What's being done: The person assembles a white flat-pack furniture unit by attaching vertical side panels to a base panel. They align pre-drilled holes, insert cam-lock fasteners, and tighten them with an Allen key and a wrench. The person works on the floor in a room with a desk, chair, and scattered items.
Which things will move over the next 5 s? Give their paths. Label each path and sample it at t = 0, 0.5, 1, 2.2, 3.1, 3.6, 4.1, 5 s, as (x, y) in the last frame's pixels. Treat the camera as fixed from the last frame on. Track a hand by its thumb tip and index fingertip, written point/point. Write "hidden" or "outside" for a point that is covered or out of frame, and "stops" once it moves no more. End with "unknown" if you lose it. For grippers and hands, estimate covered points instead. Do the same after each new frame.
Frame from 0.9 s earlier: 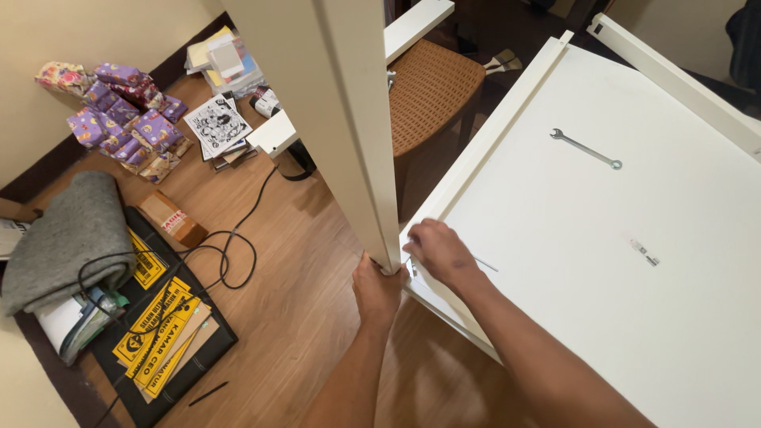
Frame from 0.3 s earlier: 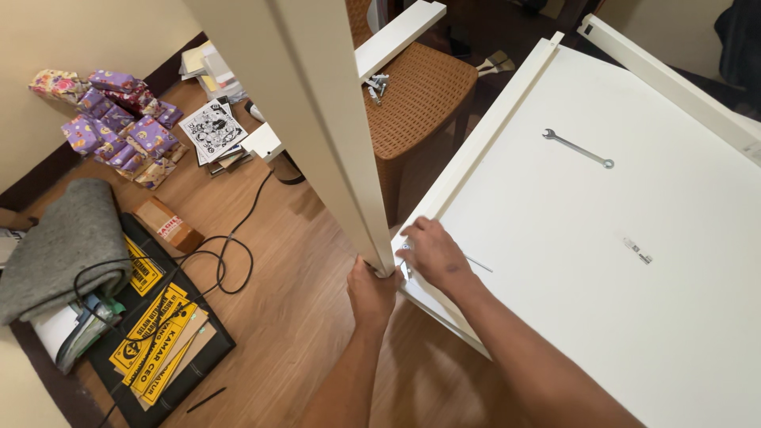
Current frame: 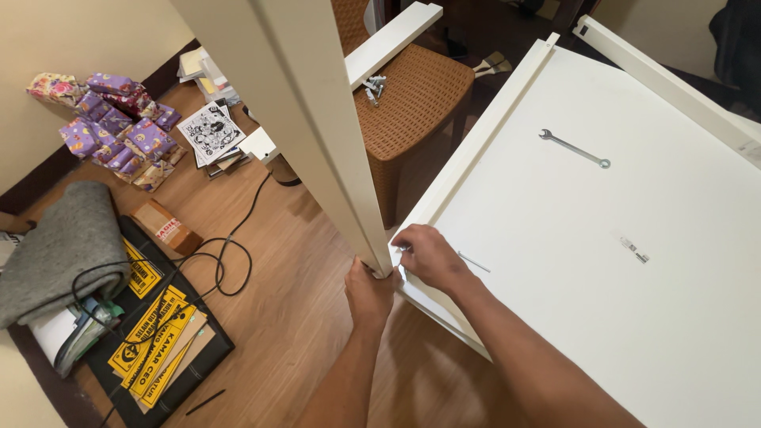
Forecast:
white table leg: (303, 113) (299, 114) (307, 97) (319, 87) (351, 31) stops
silver combination wrench: (574, 149) (574, 149) (574, 149) (574, 149) (574, 149) (583, 170) (606, 214) (627, 269)
long silver bolt: (403, 248) (499, 241) hidden (716, 91) stops
Allen key: (473, 262) (473, 262) (468, 254) (514, 233) stops
left hand: (398, 269)/(380, 257) (398, 267)/(379, 258) (398, 266)/(380, 264) (401, 265)/(382, 261) (519, 326)/(507, 287) (515, 307)/(509, 268) (539, 281)/(552, 235) (560, 229)/(516, 221)
right hand: (404, 254)/(397, 245) (478, 239)/(480, 237) (472, 270)/(470, 259) (408, 264)/(407, 269) (582, 211)/(582, 194) (585, 206)/(585, 202) (613, 239)/(606, 230) (596, 350)/(586, 272)

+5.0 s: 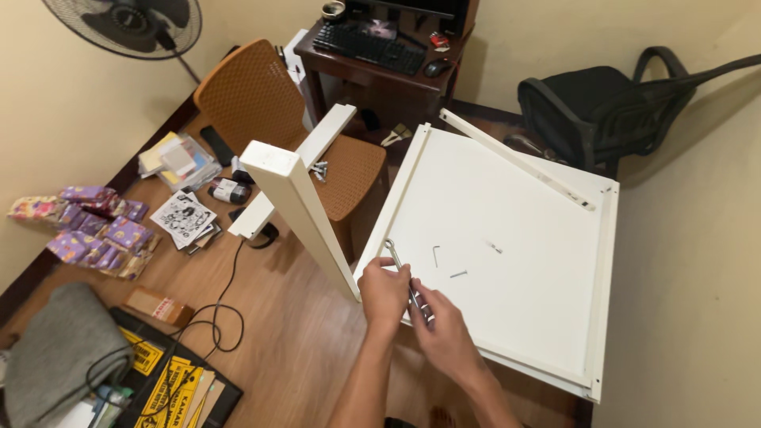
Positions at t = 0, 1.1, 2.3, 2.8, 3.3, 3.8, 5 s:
white table leg: (307, 222) (276, 196) (267, 186) (261, 186) (268, 186) (261, 189) (287, 186)
silver combination wrench: (408, 281) (365, 277) (355, 263) hidden hidden hidden hidden
left hand: (405, 266)/(392, 264) (304, 200)/(273, 200) (310, 203)/(280, 194) (316, 203)/(287, 195) (316, 204)/(281, 194) (318, 206)/(285, 197) (326, 212)/(294, 207)
right hand: (411, 308)/(411, 282) (366, 267)/(368, 282) (353, 245)/(362, 255) (335, 247)/(344, 250) (338, 254)/(344, 257) (330, 253)/(333, 254) (354, 261)/(350, 274)

